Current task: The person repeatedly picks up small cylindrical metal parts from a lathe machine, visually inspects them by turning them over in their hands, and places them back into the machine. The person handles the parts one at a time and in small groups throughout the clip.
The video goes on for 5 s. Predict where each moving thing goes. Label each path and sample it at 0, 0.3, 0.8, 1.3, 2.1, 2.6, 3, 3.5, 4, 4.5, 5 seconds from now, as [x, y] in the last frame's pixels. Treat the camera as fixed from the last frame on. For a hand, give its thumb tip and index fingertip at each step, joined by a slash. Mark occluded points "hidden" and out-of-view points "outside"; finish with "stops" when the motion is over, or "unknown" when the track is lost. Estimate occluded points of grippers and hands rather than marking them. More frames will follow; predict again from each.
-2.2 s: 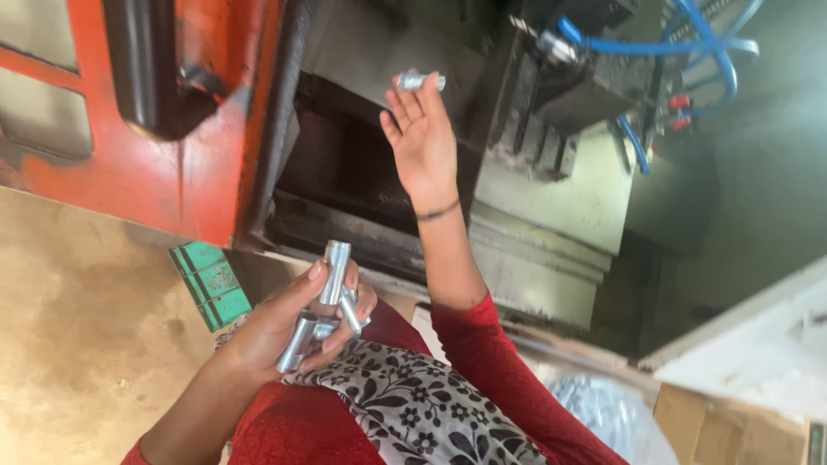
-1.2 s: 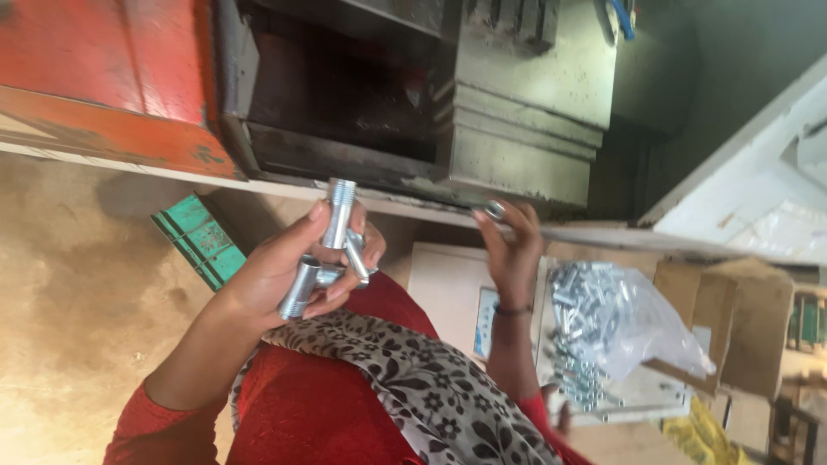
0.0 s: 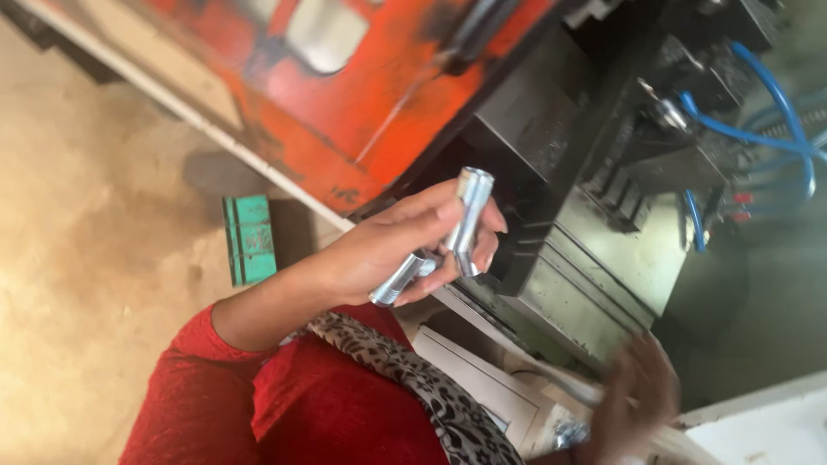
bunch of metal sleeves: [437, 252] [374, 299] [300, 404] [317, 417] [355, 442] [362, 452] [374, 426] [320, 378] [316, 392] [294, 340] [303, 317]
threaded metal sleeve: [469, 209] [418, 285] [345, 385] [353, 357] [389, 335] [394, 337] [397, 315] [434, 313] [409, 343] [409, 271] [416, 267]
left hand: [453, 203]/[493, 230] [413, 332]/[433, 292] [352, 432]/[351, 365] [331, 362]/[390, 356] [350, 343]/[405, 414] [358, 348]/[412, 426] [360, 331]/[416, 400] [367, 375]/[358, 339] [372, 388]/[358, 360] [268, 285]/[316, 255] [269, 257]/[320, 283]
right hand: [604, 356]/[638, 344] [400, 351]/[462, 269] [327, 425]/[346, 343] [373, 446]/[332, 313] [426, 385]/[364, 286] [426, 423]/[373, 300] [432, 333]/[399, 273] [480, 291]/[438, 290] [464, 280]/[425, 288] [436, 242]/[386, 247] [434, 251]/[416, 251]

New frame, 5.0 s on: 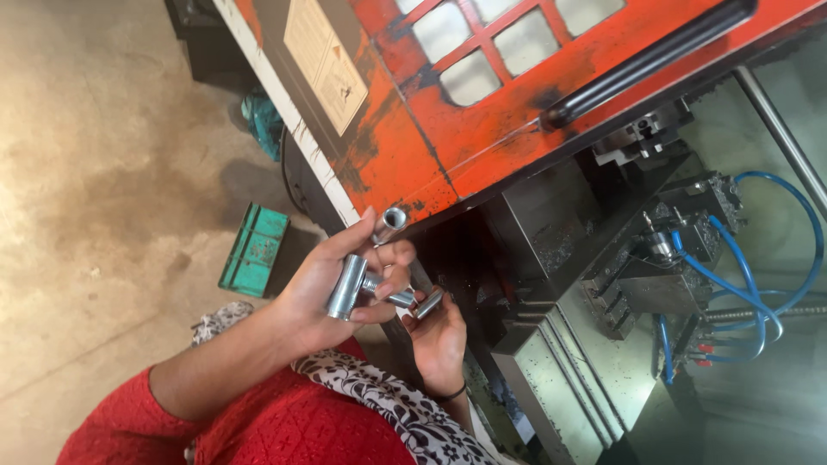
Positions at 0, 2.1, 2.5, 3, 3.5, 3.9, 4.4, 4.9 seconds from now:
bunch of metal sleeves: [370, 271] hidden hidden hidden hidden [368, 234] [400, 238] [402, 241]
threaded metal sleeve: [428, 305] hidden hidden hidden hidden [407, 266] hidden hidden
threaded metal sleeve: hidden hidden hidden hidden hidden [351, 240] [371, 255] [369, 260]

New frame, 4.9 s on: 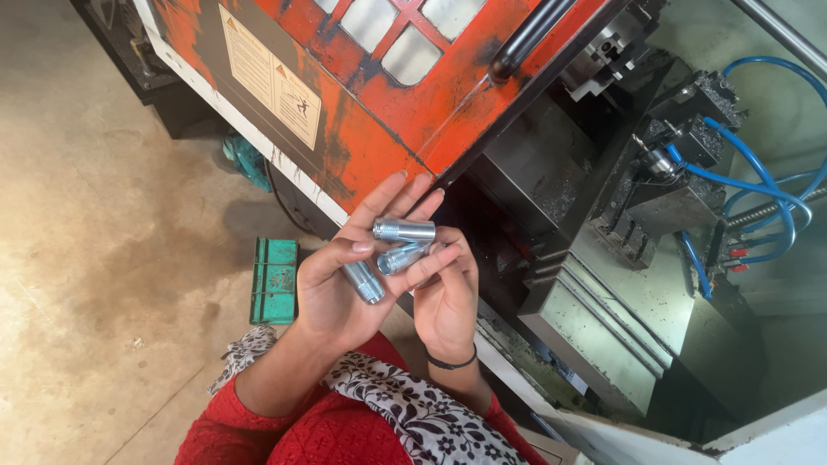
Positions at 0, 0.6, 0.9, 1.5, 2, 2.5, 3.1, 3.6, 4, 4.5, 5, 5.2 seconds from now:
bunch of metal sleeves: [390, 254] [393, 257] [396, 260] [397, 258] [397, 252] [402, 236] [361, 270] [394, 309] [358, 246] [369, 235] [397, 264] [404, 268]
threaded metal sleeve: hidden [447, 277] [465, 258] [456, 311] [431, 313] [426, 314] [439, 310] [449, 306] [457, 303] [524, 340] [485, 320] [477, 318]
threaded metal sleeve: [363, 280] [368, 282] [370, 285] [370, 284] [372, 280] [379, 277] [449, 295] [445, 296] [469, 255] [557, 301] [471, 266] [455, 264]
left hand: [366, 246]/[401, 176] [373, 244]/[404, 177] [373, 242]/[414, 184] [361, 238]/[415, 180] [310, 213]/[410, 173] [314, 216]/[403, 167] [339, 221]/[353, 244] [446, 325]/[454, 278] [343, 191]/[379, 193] [344, 189]/[402, 163] [391, 240]/[435, 198] [402, 244]/[448, 207]
right hand: [449, 248]/[432, 242] [488, 261]/[441, 252] [446, 251]/[451, 241] [421, 300]/[428, 290] [373, 325]/[403, 285] [379, 310]/[402, 277] [469, 290]/[429, 305] [475, 304]/[436, 294] [487, 282]/[458, 264] [531, 316]/[547, 308] [465, 287]/[498, 277] [452, 284]/[480, 271]

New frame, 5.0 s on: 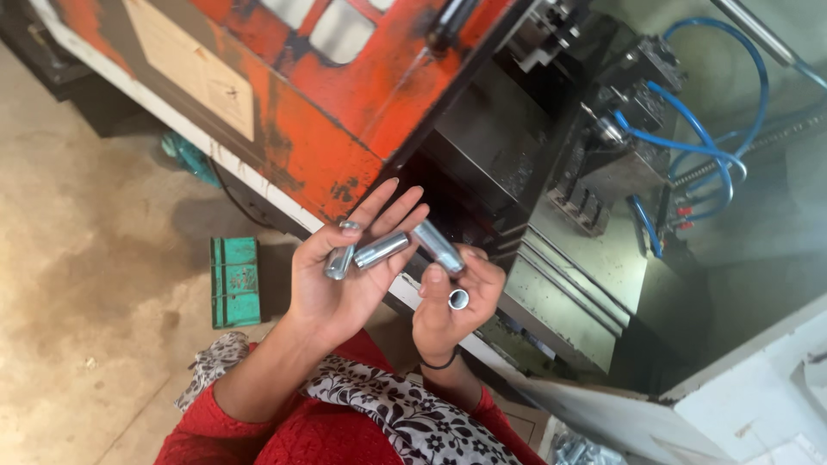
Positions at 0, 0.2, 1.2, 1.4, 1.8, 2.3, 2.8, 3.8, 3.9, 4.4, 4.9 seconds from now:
bunch of metal sleeves: [362, 253] [370, 256] [375, 249] [378, 250] [361, 238] [359, 261] [363, 282] [354, 276] [375, 267] [443, 208] [467, 254]
threaded metal sleeve: [457, 300] [449, 299] [429, 279] [439, 284] [419, 274] [417, 279] [416, 300] hidden hidden [503, 254] hidden
threaded metal sleeve: [438, 248] [422, 247] [390, 231] [393, 233] [373, 223] [374, 247] [379, 269] [433, 241] [466, 215] [472, 213] [476, 246]
left hand: [352, 229]/[395, 182] [364, 232]/[410, 189] [366, 224]/[387, 207] [365, 222]/[383, 211] [345, 209]/[364, 202] [356, 234]/[373, 229] [361, 259]/[376, 252] [356, 238]/[367, 235] [365, 223]/[379, 228] [458, 263]/[466, 156] [516, 259]/[518, 241]
right hand: [434, 270]/[466, 256] [422, 267]/[448, 251] [398, 249]/[417, 235] [407, 253]/[426, 236] [391, 254]/[402, 237] [385, 268]/[396, 243] [384, 294]/[385, 272] [440, 259]/[441, 258] [472, 238]/[472, 237] [483, 238]/[485, 240] [491, 250]/[468, 245]

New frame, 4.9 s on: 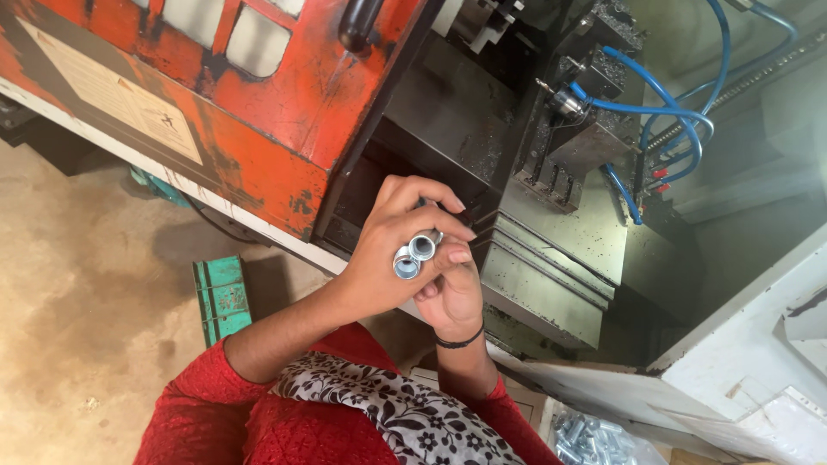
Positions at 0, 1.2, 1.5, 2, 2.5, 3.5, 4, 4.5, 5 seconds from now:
bunch of metal sleeves: [415, 254] [341, 252] [336, 265] [363, 307] [367, 305] [365, 294] [367, 292] [349, 261] [341, 264]
threaded metal sleeve: hidden [449, 252] [448, 245] [451, 256] [448, 255] [436, 261] [432, 259] [430, 256] [421, 245]
left hand: [464, 252]/[464, 234] [382, 241]/[388, 257] [383, 255]/[394, 253] [417, 287]/[415, 277] [423, 283]/[420, 274] [414, 280]/[397, 273] [419, 287]/[401, 278] [382, 258]/[381, 271] [388, 256]/[383, 260]
right hand: [446, 244]/[425, 242] [452, 264]/[458, 214] [455, 256]/[458, 209] [436, 273]/[466, 238] [432, 268]/[463, 239] [415, 270]/[454, 248] [414, 279]/[436, 245] [441, 264]/[431, 230] [436, 251]/[428, 208]

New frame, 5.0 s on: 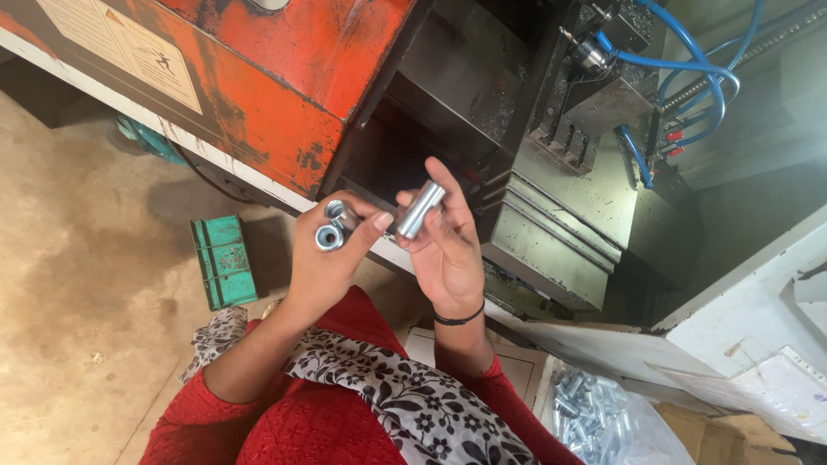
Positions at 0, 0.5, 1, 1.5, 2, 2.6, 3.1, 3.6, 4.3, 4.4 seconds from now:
bunch of metal sleeves: [335, 226] [333, 244] [342, 239] [337, 237] [360, 241] [369, 254] [373, 255] [371, 244] [398, 244] [393, 239]
threaded metal sleeve: [420, 209] [413, 221] [410, 239] [409, 235] [417, 240] [422, 238] [445, 233] [411, 219] [468, 226] [485, 224]
left hand: [385, 220]/[380, 223] [389, 235]/[388, 211] [382, 238]/[402, 219] [373, 232]/[396, 217] [383, 229]/[404, 233] [393, 245]/[408, 260] [385, 226]/[425, 225] [355, 197]/[405, 176] [372, 201]/[419, 201] [385, 205]/[414, 201]
right hand: [437, 216]/[430, 169] [440, 226]/[427, 223] [453, 232]/[436, 256] [409, 252]/[432, 234] [407, 253]/[428, 218] [415, 251]/[432, 210] [451, 245]/[464, 204] [394, 220]/[407, 184] [478, 256]/[462, 178] [508, 256]/[483, 182]

